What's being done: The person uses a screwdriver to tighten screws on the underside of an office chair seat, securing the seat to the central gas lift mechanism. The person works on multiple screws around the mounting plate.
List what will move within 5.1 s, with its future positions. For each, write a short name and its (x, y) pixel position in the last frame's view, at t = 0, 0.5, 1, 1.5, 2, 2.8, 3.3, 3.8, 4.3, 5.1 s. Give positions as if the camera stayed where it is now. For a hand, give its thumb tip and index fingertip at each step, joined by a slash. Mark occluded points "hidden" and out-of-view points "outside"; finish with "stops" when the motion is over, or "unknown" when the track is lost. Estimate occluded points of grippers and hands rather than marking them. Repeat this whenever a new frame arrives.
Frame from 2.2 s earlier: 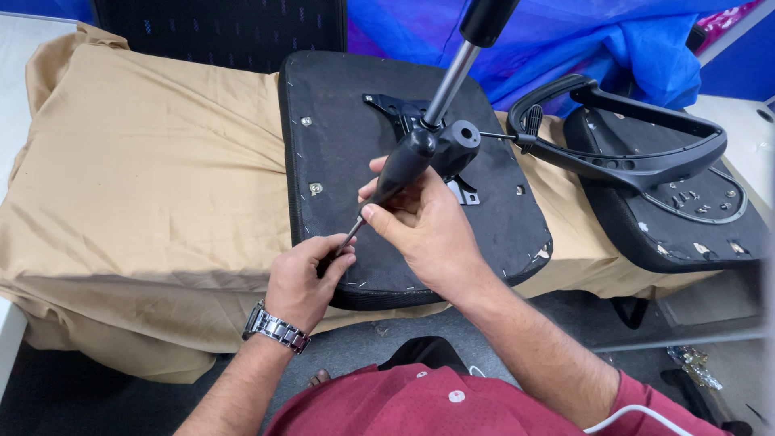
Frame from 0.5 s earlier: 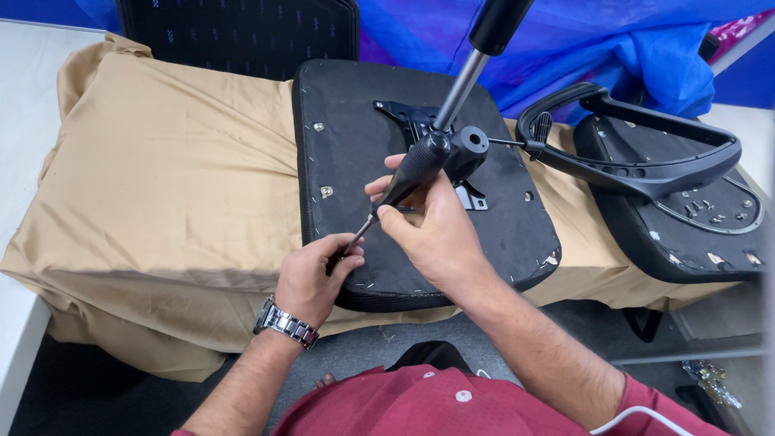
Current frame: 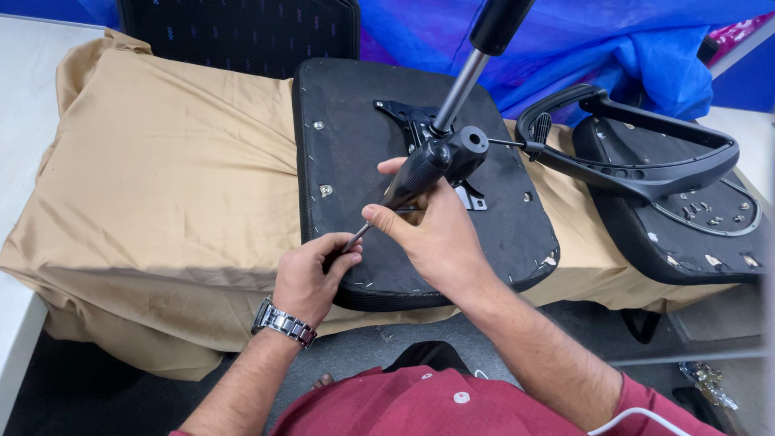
right hand: (374, 220)/(389, 177) (370, 216)/(389, 173) (377, 210)/(393, 155) (379, 215)/(389, 161) (376, 209)/(392, 174) (368, 206)/(385, 163) (367, 216)/(382, 185) (372, 215)/(385, 177) (371, 211)/(386, 162) (369, 206)/(390, 158)

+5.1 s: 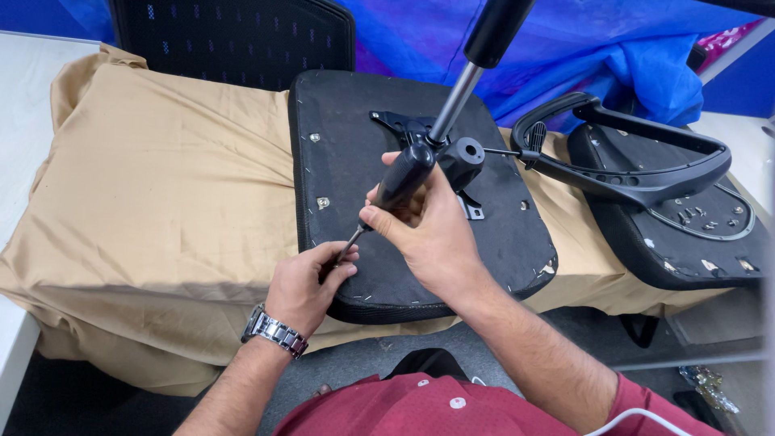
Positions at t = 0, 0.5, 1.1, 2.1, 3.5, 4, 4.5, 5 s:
black-handled screwdriver: (392, 194) (401, 185) (404, 194) (391, 203) (483, 261) (599, 276) (668, 277) (710, 263)
long metal screw: hidden hidden hidden hidden (471, 263) (586, 267) (657, 267) (694, 250)
left hand: (351, 266)/(352, 246) (353, 266)/(354, 248) (351, 260)/(353, 248) (344, 255)/(351, 239) (453, 250)/(457, 251) (559, 269)/(553, 262) (629, 271)/(620, 268) (663, 259)/(657, 255)
right hand: (369, 215)/(389, 166) (373, 204)/(389, 157) (375, 218)/(391, 193) (368, 231)/(375, 185) (461, 265)/(458, 262) (577, 277)/(568, 268) (647, 275)/(641, 273) (692, 259)/(683, 258)

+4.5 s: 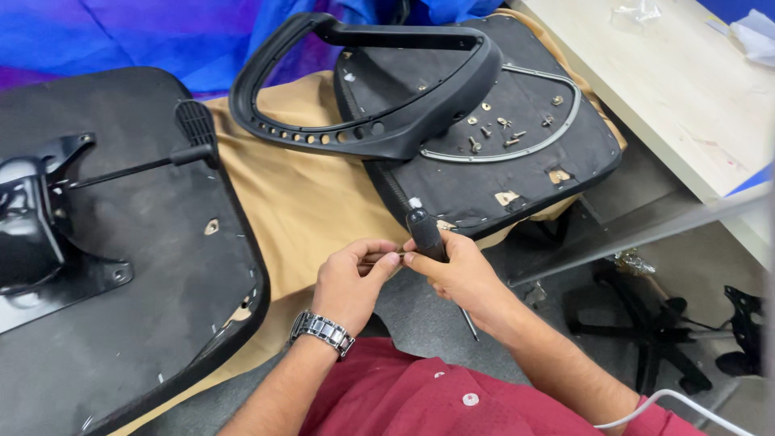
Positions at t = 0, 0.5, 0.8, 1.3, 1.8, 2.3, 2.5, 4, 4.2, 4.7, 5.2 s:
black-handled screwdriver: (434, 251) (504, 202) (524, 173) (523, 164) (493, 181) (428, 204) (402, 216) (38, 225) outside outside outside
long metal screw: (398, 254) (475, 198) (499, 169) (514, 153) (535, 159) (535, 159) (535, 159) hidden hidden hidden hidden
left hand: (393, 256)/(392, 249) (459, 211)/(457, 205) (485, 183)/(482, 177) (487, 179)/(482, 174) (459, 205)/(452, 199) (396, 244)/(394, 236) (368, 258)/(367, 249) outside outside/(5, 292) (14, 312)/(17, 293) (28, 301)/(26, 292)
right hand: (407, 257)/(408, 252) (483, 205)/(479, 202) (504, 176)/(500, 175) (508, 164)/(497, 158) (476, 179)/(469, 191) (410, 197)/(408, 216) (382, 211)/(382, 229) (11, 257)/(23, 232) outside outside outside

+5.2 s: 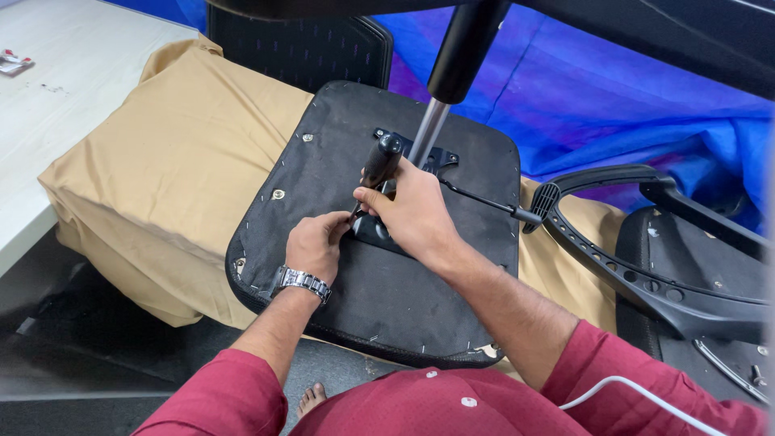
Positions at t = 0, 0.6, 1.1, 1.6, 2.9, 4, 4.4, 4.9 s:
black-handled screwdriver: (374, 174) (372, 168) (365, 160) (370, 167) (364, 166) (369, 162) (368, 161) (363, 157)
right hand: (358, 192)/(371, 185) (360, 186)/(383, 170) (351, 185)/(365, 155) (349, 195)/(368, 167) (347, 194)/(356, 154) stops

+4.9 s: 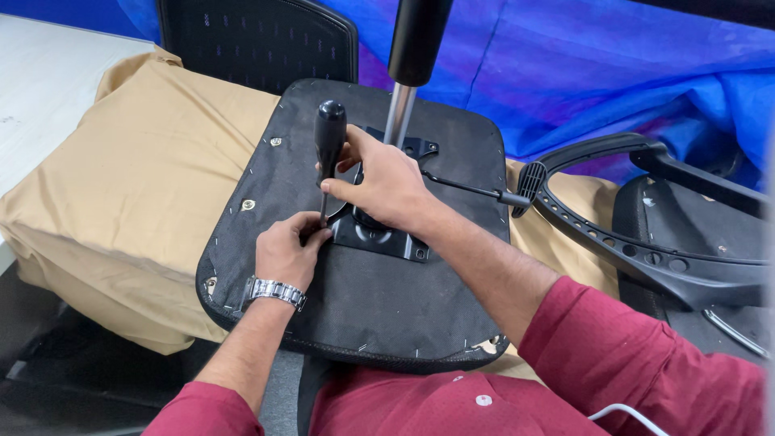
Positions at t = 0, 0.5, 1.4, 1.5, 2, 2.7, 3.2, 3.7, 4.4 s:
right hand: (321, 189)/(326, 152) (321, 188)/(326, 144) (321, 188)/(319, 135) (311, 190)/(316, 137) (309, 196)/(327, 165) (324, 183)/(326, 142) (323, 188)/(322, 142) stops

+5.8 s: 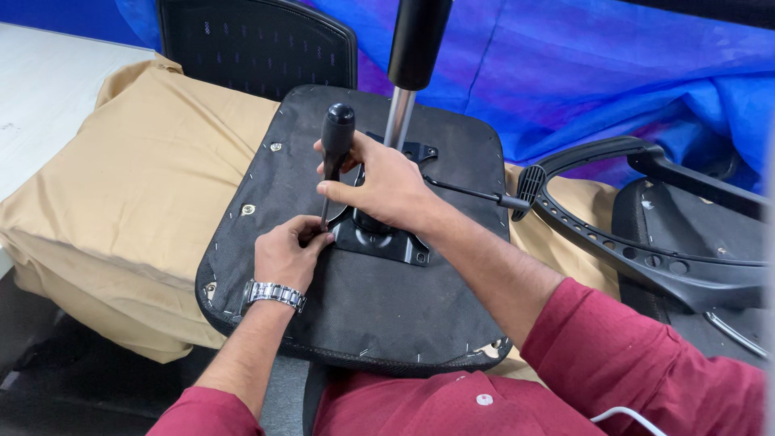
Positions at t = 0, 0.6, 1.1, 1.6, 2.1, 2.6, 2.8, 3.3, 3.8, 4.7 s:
right hand: (320, 192)/(320, 146) (321, 195)/(334, 170) (321, 190)/(325, 152) (329, 192)/(323, 144) (319, 195)/(326, 150) (320, 200)/(335, 174) (326, 192)/(323, 141) (322, 190)/(322, 134) (318, 195)/(331, 141) (325, 196)/(334, 172)

